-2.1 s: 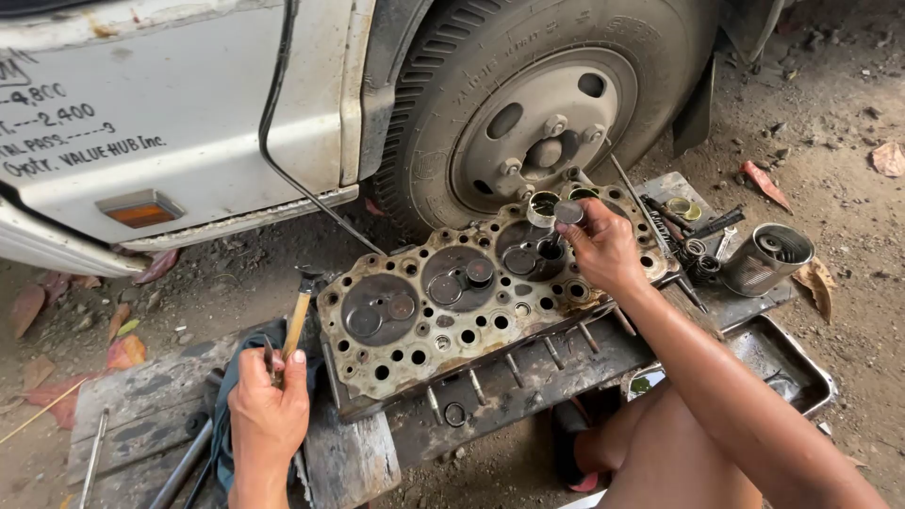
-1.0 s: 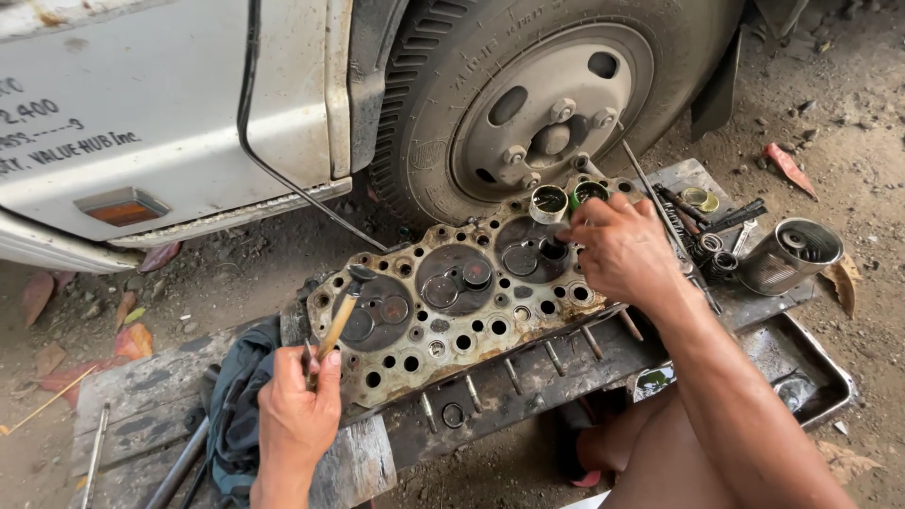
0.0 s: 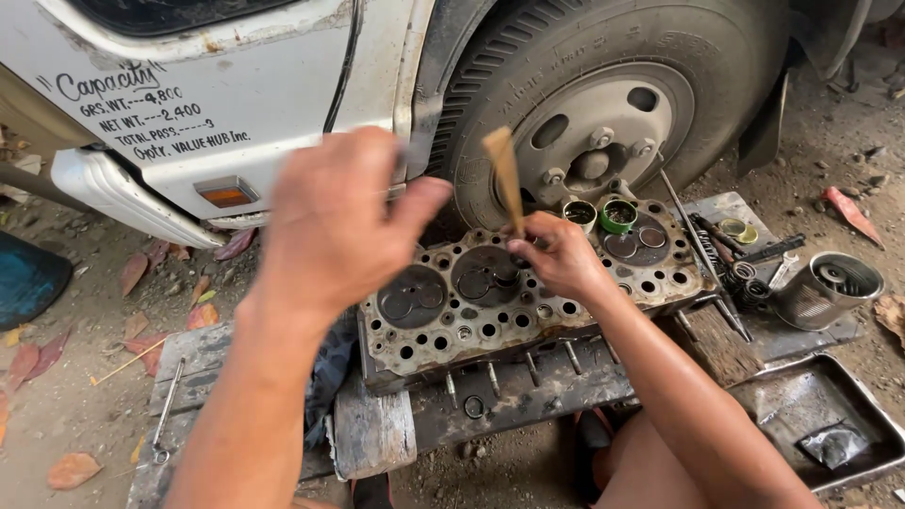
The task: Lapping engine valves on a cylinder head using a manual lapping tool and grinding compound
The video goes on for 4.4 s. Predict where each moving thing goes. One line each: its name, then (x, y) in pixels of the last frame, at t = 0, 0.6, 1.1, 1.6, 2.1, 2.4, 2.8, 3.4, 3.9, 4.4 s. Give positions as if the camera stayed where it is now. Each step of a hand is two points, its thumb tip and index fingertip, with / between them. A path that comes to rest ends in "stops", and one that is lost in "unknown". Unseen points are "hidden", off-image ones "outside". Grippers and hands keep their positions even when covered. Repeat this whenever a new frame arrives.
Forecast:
wooden-handled valve lapping tool: (511, 201) (507, 219) (503, 218) (507, 226) (512, 196) hidden hidden hidden hidden hidden
small flat metal blade: (411, 305) (410, 298) (411, 303) (412, 306) (400, 325) stops
left hand: (448, 183)/(399, 164) (415, 308)/(402, 295) (416, 315)/(405, 300) (418, 318)/(407, 301) (545, 181)/(519, 148) (538, 152)/(539, 208) (527, 163)/(537, 211) (538, 180)/(524, 229) (535, 162)/(538, 211) (534, 170)/(539, 215)
right hand: (508, 248)/(511, 244) (497, 261)/(495, 250) (492, 261)/(491, 251) (497, 265)/(500, 258) (499, 275)/(505, 269) (500, 278)/(509, 278) (508, 284)/(528, 289) (506, 284)/(524, 288) (521, 292)/(519, 286) (517, 293)/(539, 294)

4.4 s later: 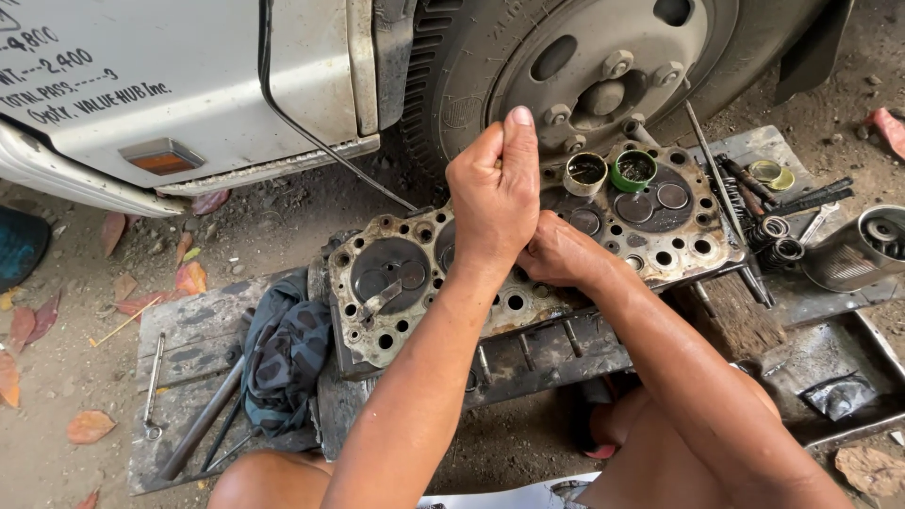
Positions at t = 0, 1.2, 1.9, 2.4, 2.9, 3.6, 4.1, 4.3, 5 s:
left hand: (515, 117)/(526, 178) (538, 119)/(525, 191) (545, 132)/(521, 196) (538, 127)/(542, 192) (558, 136)/(547, 200) (569, 138)/(544, 201) (536, 130)/(529, 197) (529, 126)/(528, 192) (521, 122)/(526, 185)
right hand: (509, 257)/(535, 257) (526, 244)/(512, 246) (505, 258)/(528, 252) (517, 253)/(520, 251) (511, 251)/(508, 248) (512, 249)/(497, 246) (523, 258)/(517, 253) (506, 262)/(499, 256) (510, 263)/(503, 256)

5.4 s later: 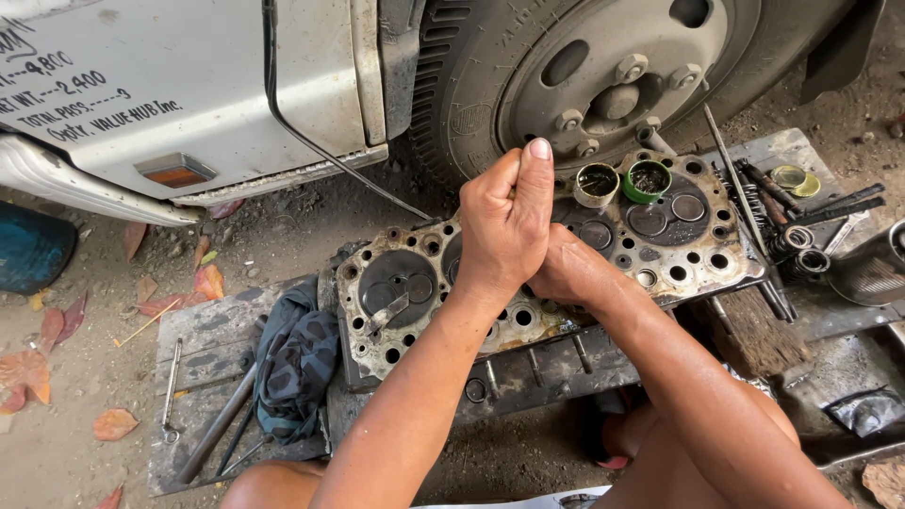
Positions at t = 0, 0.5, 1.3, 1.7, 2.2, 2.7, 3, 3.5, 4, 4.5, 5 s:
left hand: (535, 146)/(537, 209) (541, 157)/(550, 215) (546, 165)/(531, 226) (540, 167)/(519, 228) (506, 160)/(510, 221) (502, 155)/(509, 213) (500, 154)/(508, 216) (531, 167)/(519, 231) (537, 169)/(519, 230) (523, 166)/(542, 213) (539, 157)/(520, 224)
right hand: (519, 277)/(512, 270) (545, 195)/(544, 189) (502, 284)/(496, 272) (498, 285)/(491, 271) (511, 281)/(504, 267) (511, 276)/(506, 261) (513, 276)/(508, 262) (508, 281)/(503, 265) (514, 281)/(509, 265) (529, 230)/(525, 227) (516, 291)/(518, 273)

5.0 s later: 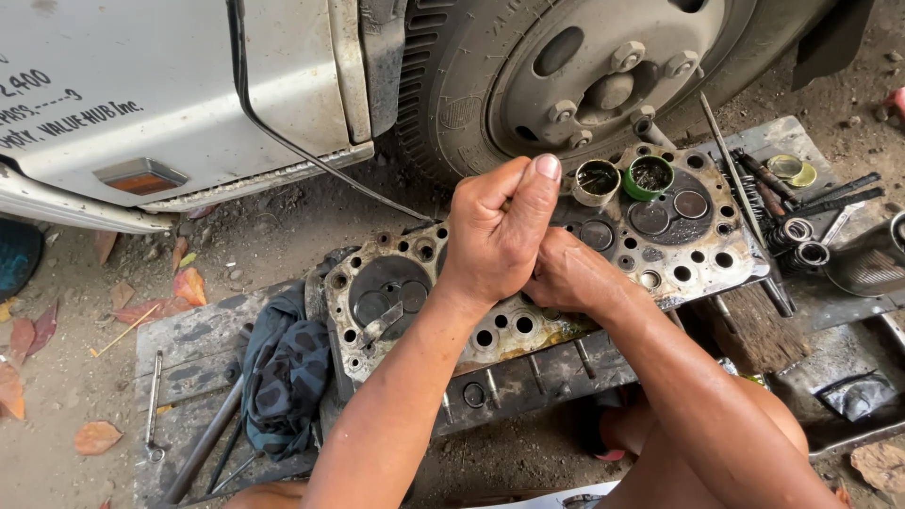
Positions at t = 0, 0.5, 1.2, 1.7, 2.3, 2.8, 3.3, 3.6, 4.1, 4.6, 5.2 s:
wooden-handled valve lapping tool: hidden hidden hidden hidden (510, 207) (519, 248) (516, 240) hidden hidden hidden hidden
dark-headed engine valve: hidden hidden hidden hidden hidden (527, 276) (519, 292) (511, 291) (500, 290) hidden hidden
left hand: (549, 157)/(529, 230) (556, 162)/(526, 233) (539, 152)/(541, 222) (554, 160)/(540, 228) (565, 170)/(546, 225) (528, 187)/(534, 207) (495, 159)/(462, 39) (522, 164)/(488, 50) (472, 177)/(447, 70) (500, 182)/(496, 77) (507, 180)/(525, 89)
right hand: (518, 291)/(519, 272) (517, 291)/(516, 271) (521, 288)/(519, 271) (523, 284)/(522, 268) (549, 227)/(538, 225) (552, 199)/(548, 193) (567, 134)/(509, 65) (573, 86)/(493, 27) (548, 102)/(479, 43) (537, 106)/(496, 41) (545, 100)/(506, 39)

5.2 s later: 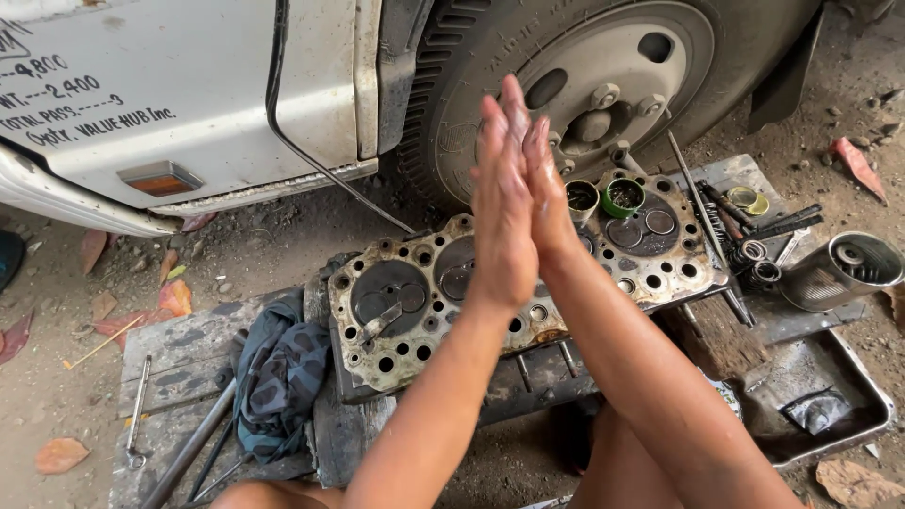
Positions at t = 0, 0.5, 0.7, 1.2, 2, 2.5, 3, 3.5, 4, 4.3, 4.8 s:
wooden-handled valve lapping tool: hidden (498, 199) (512, 192) (482, 192) (490, 196) (502, 194) (514, 196) (514, 204) (500, 210) (503, 206) (506, 216)
left hand: (514, 180)/(528, 108) (515, 199)/(538, 131) (522, 203)/(532, 153) (503, 168)/(501, 214) (509, 169)/(500, 228) (522, 170)/(517, 225) (544, 173)/(523, 227) (540, 180)/(514, 232) (521, 183)/(501, 234) (531, 181)/(506, 234) (525, 227)/(516, 218)
right hand: (544, 119)/(510, 72) (530, 149)/(486, 106) (542, 128)/(501, 88) (517, 273)/(508, 270) (498, 279)/(497, 271) (503, 278)/(506, 268) (505, 274)/(524, 270) (504, 282)/(513, 277) (506, 290)/(504, 280) (509, 283)/(501, 270) (550, 256)/(546, 245)

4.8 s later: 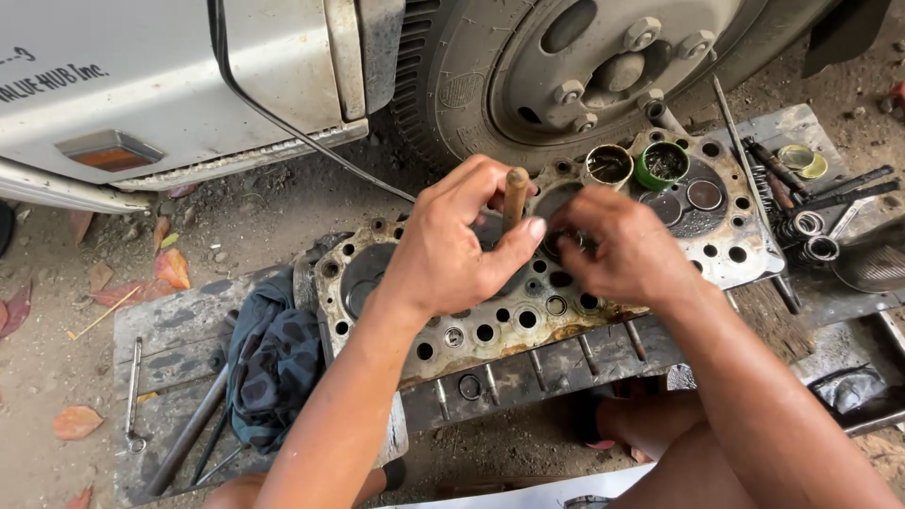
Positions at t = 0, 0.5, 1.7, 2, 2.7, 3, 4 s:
wooden-handled valve lapping tool: (513, 209) (534, 207) (546, 203) (554, 201) (538, 205) (525, 190) (542, 177)
left hand: (538, 224)/(526, 212) (523, 227)/(515, 228) (527, 230)/(519, 226) (526, 228)/(531, 216) (523, 228)/(515, 223) (560, 196)/(524, 228) (314, 254)/(286, 230)
right hand: (568, 242)/(563, 229) (514, 271)/(534, 259) (512, 264)/(538, 261) (519, 267)/(549, 267) (517, 268)/(533, 257) (543, 250)/(544, 246) (520, 247)/(517, 229)

